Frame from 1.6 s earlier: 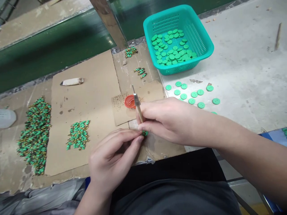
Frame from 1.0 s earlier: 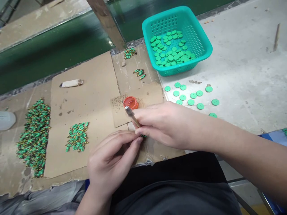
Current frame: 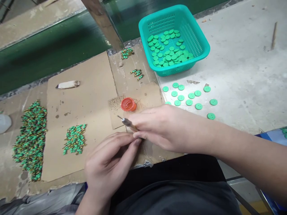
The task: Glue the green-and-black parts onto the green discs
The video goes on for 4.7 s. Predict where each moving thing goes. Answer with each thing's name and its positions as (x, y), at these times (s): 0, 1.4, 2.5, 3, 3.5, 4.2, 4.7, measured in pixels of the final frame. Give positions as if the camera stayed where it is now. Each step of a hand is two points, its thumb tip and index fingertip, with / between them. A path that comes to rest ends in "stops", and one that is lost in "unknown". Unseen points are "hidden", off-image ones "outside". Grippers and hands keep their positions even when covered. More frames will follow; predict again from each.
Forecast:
wooden glue applicator stick: (129, 124) (143, 129) (175, 160) (175, 156) (176, 156) (143, 138) (134, 145)
green-and-black figure on a green disc: hidden hidden outside hidden (128, 160) (135, 148) (135, 148)
right hand: (137, 134)/(134, 141) (138, 137)/(143, 146) (160, 164)/(159, 170) (158, 167)/(159, 169) (160, 168)/(161, 168) (131, 148)/(134, 150) (127, 153)/(134, 159)

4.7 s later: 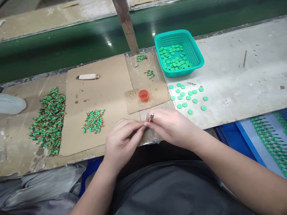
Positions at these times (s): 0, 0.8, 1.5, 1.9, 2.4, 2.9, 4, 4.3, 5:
wooden glue applicator stick: (150, 119) (158, 113) (177, 106) (184, 114) (182, 120) (181, 120) (180, 121) (181, 119) (175, 108)
green-and-black figure on a green disc: (148, 125) (147, 126) (147, 125) (146, 129) (143, 159) (143, 162) (143, 161) (148, 121) (149, 122)
left hand: (142, 127)/(147, 126) (143, 126)/(147, 126) (143, 128)/(147, 123) (142, 124)/(145, 128) (147, 140)/(137, 152) (151, 139)/(135, 153) (148, 140)/(140, 154) (144, 123)/(148, 125) (146, 124)/(148, 122)
right hand: (145, 123)/(150, 129) (148, 122)/(151, 127) (162, 115)/(165, 118) (167, 122)/(170, 126) (168, 127)/(171, 131) (168, 126)/(169, 132) (168, 126)/(169, 132) (168, 125)/(170, 129) (159, 119)/(162, 121)

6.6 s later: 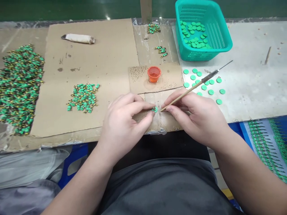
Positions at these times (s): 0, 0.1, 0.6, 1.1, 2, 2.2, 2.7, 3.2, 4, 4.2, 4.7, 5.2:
wooden glue applicator stick: (192, 89) (192, 89) (188, 87) (178, 91) (188, 86) (187, 85) (179, 83) (156, 83) (215, 94) (209, 103) (204, 107) (205, 106)
green-and-black figure on a green disc: (155, 110) (155, 110) (155, 109) (155, 110) (157, 108) (156, 109) (157, 109) (156, 111) (157, 109) (159, 109) (168, 116) (182, 125)
left hand: (152, 110)/(156, 108) (152, 110)/(156, 108) (151, 111)/(155, 109) (152, 110)/(155, 111) (151, 110)/(158, 106) (153, 112)/(154, 107) (154, 110)/(158, 108) (154, 108)/(158, 110) (153, 110)/(155, 107) (158, 108)/(159, 109) (178, 96)/(164, 114) (201, 96)/(175, 124)
right hand: (168, 107)/(165, 111) (167, 107)/(166, 110) (161, 105)/(158, 108) (158, 108)/(158, 112) (165, 102)/(168, 109) (164, 102)/(168, 109) (162, 102)/(163, 107) (155, 105)/(156, 108) (182, 106)/(184, 110) (181, 113)/(182, 116) (183, 113)/(181, 118) (184, 113)/(180, 119)

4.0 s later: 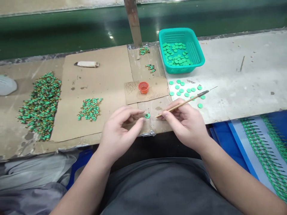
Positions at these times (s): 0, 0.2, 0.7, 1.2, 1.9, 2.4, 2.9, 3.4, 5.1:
wooden glue applicator stick: (185, 103) (183, 109) (180, 112) (180, 112) (208, 133) (231, 136) (227, 124) (237, 122) (161, 75)
green-and-black figure on a green disc: (147, 115) (148, 115) (148, 121) (151, 127) (208, 84) (215, 79) (214, 81) stops
left hand: (142, 117)/(144, 114) (146, 115)/(148, 116) (149, 108)/(143, 120) (151, 110)/(142, 126) (213, 77)/(207, 85) (225, 71)/(213, 73) (175, 113)/(172, 112) (166, 112)/(163, 114) unknown
right hand: (162, 112)/(164, 116) (162, 118)/(164, 120) (163, 118)/(164, 122) (163, 118)/(163, 122) (194, 135)/(190, 138) (220, 140)/(216, 144) (219, 129)/(214, 136) (229, 126)/(225, 114) (144, 87)/(139, 87)

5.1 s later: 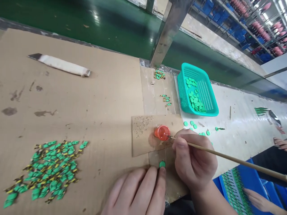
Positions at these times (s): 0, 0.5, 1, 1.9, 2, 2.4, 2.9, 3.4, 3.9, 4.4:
wooden glue applicator stick: (229, 158) (222, 153) (230, 182) outside (228, 214) (225, 211) (225, 210) (237, 193) (212, 140) (241, 163)
right hand: (176, 141)/(175, 146) (172, 140)/(173, 144) (187, 158)/(191, 159) (178, 183)/(179, 186) (178, 181)/(179, 186) (177, 179)/(177, 185) (177, 181)/(178, 185) (192, 170)/(195, 176) (175, 133)/(175, 144) (186, 144)/(188, 150)

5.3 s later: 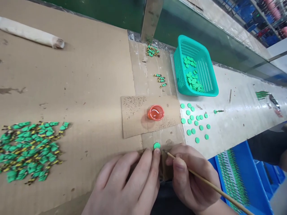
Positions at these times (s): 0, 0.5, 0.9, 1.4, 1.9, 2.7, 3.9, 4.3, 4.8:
wooden glue applicator stick: (211, 185) (208, 180) (208, 180) (216, 179) (177, 153) (196, 169) (202, 178) (213, 201) hidden
green disc: (157, 146) (157, 146) (157, 145) (157, 146) (153, 148) (163, 156) stops
left hand: (151, 173)/(156, 157) (152, 173)/(158, 156) (152, 172)/(159, 156) (152, 170)/(159, 156) (154, 171)/(161, 158) (10, 146)/(28, 144) unknown
right hand: (176, 158)/(172, 163) (174, 158)/(171, 162) (172, 157)/(170, 162) (178, 157)/(176, 161) (175, 154)/(160, 155) (177, 175)/(184, 178) (192, 182)/(188, 180) (199, 198)/(196, 206) unknown

